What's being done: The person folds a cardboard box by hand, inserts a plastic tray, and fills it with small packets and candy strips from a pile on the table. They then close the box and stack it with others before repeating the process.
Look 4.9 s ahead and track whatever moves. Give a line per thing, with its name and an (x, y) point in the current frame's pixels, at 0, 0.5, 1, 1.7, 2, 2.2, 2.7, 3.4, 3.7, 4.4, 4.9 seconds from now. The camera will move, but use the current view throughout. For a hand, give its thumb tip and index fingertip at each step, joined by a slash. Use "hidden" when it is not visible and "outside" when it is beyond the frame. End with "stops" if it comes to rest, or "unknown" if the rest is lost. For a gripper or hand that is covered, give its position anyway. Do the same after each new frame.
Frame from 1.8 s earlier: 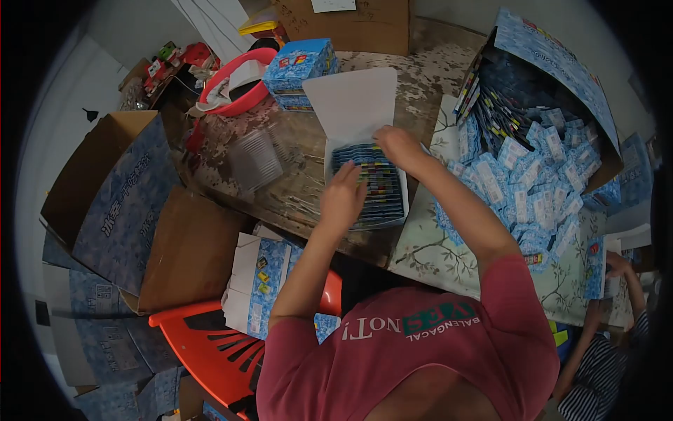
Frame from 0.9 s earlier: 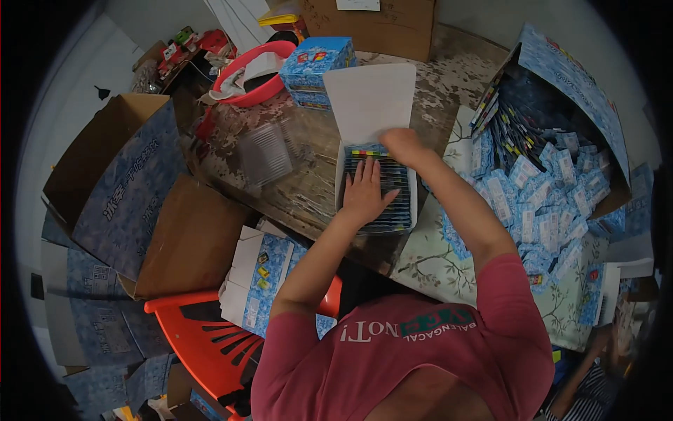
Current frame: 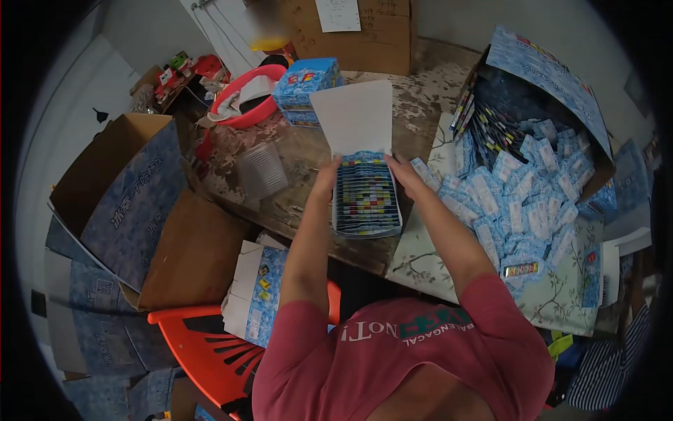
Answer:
blue printed display box: (365, 189) (366, 199) (378, 195) (368, 204) (364, 201) (368, 197) (368, 200) (309, 66) (299, 72) stops
blue printed display box: (265, 292) (265, 292) (265, 292) (265, 292) (265, 292) (265, 292) (265, 292) (265, 292) (265, 292) (267, 304) (230, 297)
left hand: (338, 151)/(340, 158) (340, 166)/(348, 172) (348, 196)/(336, 181) (345, 213)/(344, 197) (360, 248)/(354, 213) (359, 244)/(361, 216) (354, 245)/(360, 219) (298, 106)/(274, 91) (288, 203)/(274, 190) (258, 318)/(237, 335) (187, 300)/(195, 301)
right hand: (386, 152)/(391, 154) (387, 198)/(398, 187) (393, 187)/(404, 176) (390, 217)/(382, 197) (386, 243)/(378, 211) (385, 239)/(380, 216) (385, 246)/(378, 230) (336, 66)/(344, 54) (306, 64)/(320, 58) (369, 229)/(365, 228) (322, 251)/(312, 241)

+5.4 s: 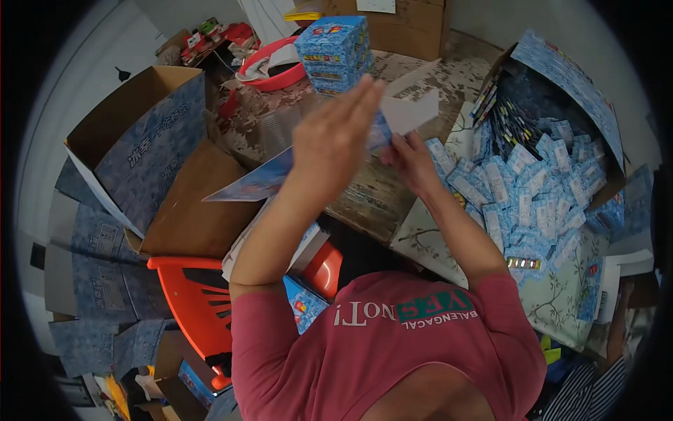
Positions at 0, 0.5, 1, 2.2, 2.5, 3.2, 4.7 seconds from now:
blue printed display box: (368, 132) (442, 103) (398, 155) (394, 152) (389, 157) (400, 129) (381, 156)
left hand: (357, 116)/(376, 88) (404, 130)/(388, 100) (418, 161)/(411, 168) (386, 142)/(397, 134) (357, 133)/(361, 125) (377, 156)/(379, 146) (393, 186)/(387, 184)
right hand: (395, 133)/(389, 135) (479, 145)/(480, 135) (446, 177)/(452, 159) (447, 111)/(440, 106) (396, 156)/(386, 144) (443, 153)/(446, 143) (436, 182)/(441, 164)

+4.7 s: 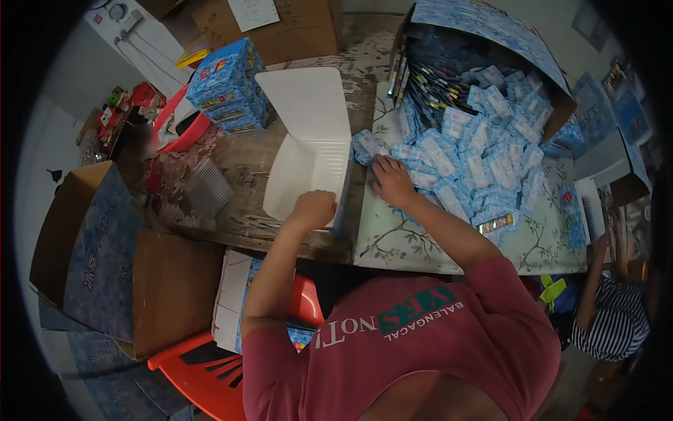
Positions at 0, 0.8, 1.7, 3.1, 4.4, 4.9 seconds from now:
blue printed display box: (310, 177) (302, 171) (293, 182) stops
bunch of blue candy packets: hidden hidden (388, 217) (350, 172) (294, 213) (294, 213)
blue candy packet: hidden hidden (374, 127) (374, 127) (369, 140) (380, 138)
left hand: (332, 207)/(325, 207) (341, 192)/(328, 176) (374, 221)/(371, 206) (273, 204)/(245, 196) (357, 196)/(365, 167) (364, 182)/(368, 173)
right hand: (375, 182)/(373, 163) (411, 114)/(418, 116) (421, 184)/(422, 171) (370, 199)/(377, 168) (378, 149)/(379, 132) (405, 144)/(410, 135)

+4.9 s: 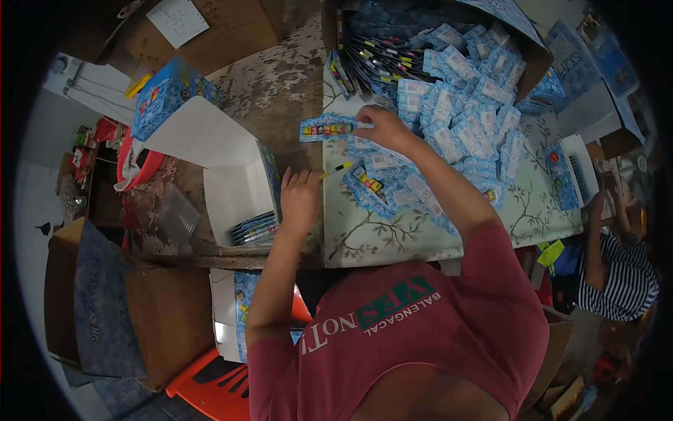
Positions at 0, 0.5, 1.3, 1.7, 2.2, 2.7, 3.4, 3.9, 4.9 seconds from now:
bunch of blue candy packets: (334, 171) (349, 198) (320, 195) (334, 194) (338, 207) (370, 226) (350, 188) (400, 234) (400, 228)
left hand: (314, 185)/(318, 174) (341, 213)/(333, 218) (319, 210)/(318, 208) (340, 202)/(336, 194) (327, 229)/(317, 211) (352, 237)/(352, 225) (332, 198)/(325, 193) (382, 243)/(382, 232) (384, 239)/(384, 226)
right hand: (354, 133)/(359, 120) (423, 195)/(436, 165) (361, 162)/(367, 156) (344, 188)/(347, 190) (328, 130)/(339, 113) (387, 219)/(386, 209) (409, 169)/(424, 140) (407, 166)/(407, 150) (408, 215)/(400, 193)

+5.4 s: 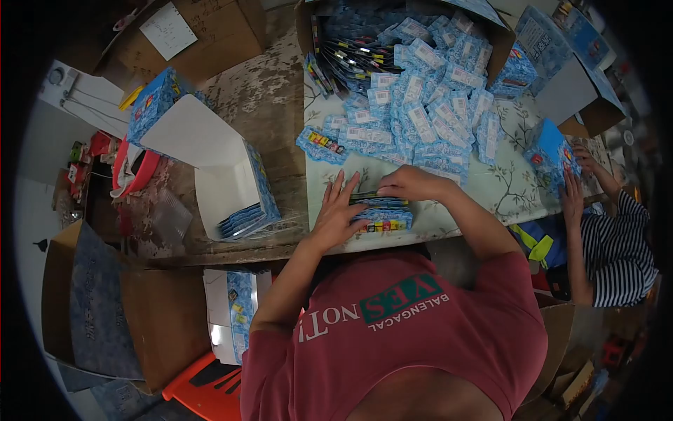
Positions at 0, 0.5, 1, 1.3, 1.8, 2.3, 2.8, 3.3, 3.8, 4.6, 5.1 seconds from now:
bunch of blue candy packets: (381, 212) (379, 211) (365, 209) (361, 209) (205, 162) (243, 196) stops
bunch of blue candy packets: hidden hidden hidden hidden hidden hidden hidden (418, 189) (350, 201) (381, 209) (366, 201)
left hand: (366, 218)/(365, 205) (363, 218)/(361, 204) (358, 220)/(341, 191) (364, 232)/(328, 189) (208, 222)/(209, 218) (211, 223)/(214, 216) (210, 225)/(202, 222) (407, 198)/(409, 165) (358, 193)/(353, 184) (357, 212)/(355, 201) (348, 209)/(342, 202)
right hand: (385, 198)/(386, 194) (373, 153)/(379, 149) (383, 227)/(368, 185) (379, 224)/(363, 187) (219, 184)/(215, 137) (205, 189)/(219, 178) (268, 168)/(265, 151) (428, 182)/(446, 159) (367, 215)/(366, 200) (402, 173)/(392, 164) (349, 151)/(350, 135)

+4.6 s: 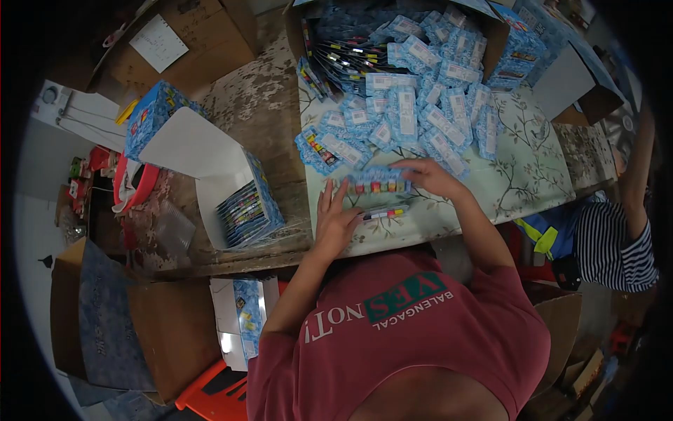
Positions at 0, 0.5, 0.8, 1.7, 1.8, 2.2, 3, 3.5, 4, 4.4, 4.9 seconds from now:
blue printed display box: (239, 204) (239, 204) (239, 204) (239, 204) (239, 204) (239, 204) (239, 204) (239, 204) (239, 204) (239, 202) (263, 195)
bunch of blue candy packets: (383, 213) (370, 205) (334, 178) (372, 204) (373, 197) (378, 205) (379, 208) (366, 212) (296, 163) (236, 184) (262, 171)
left hand: (359, 216)/(356, 206) (350, 214)/(344, 207) (320, 192)/(324, 187) (353, 203)/(346, 194) (354, 193)/(348, 186) (359, 207)/(353, 196) (358, 223)/(355, 213) (360, 225)/(322, 197) (236, 216)/(213, 207) (204, 225)/(202, 221) (225, 223)/(225, 232)
right hand: (403, 175)/(392, 166) (348, 154)/(348, 138) (369, 175)/(365, 171) (401, 164)/(407, 142) (403, 163)/(408, 139) (421, 138)/(410, 125) (393, 157)/(383, 150) (388, 223)/(380, 191) (297, 191)/(298, 154) (232, 186)/(227, 164) (273, 165)/(287, 169)

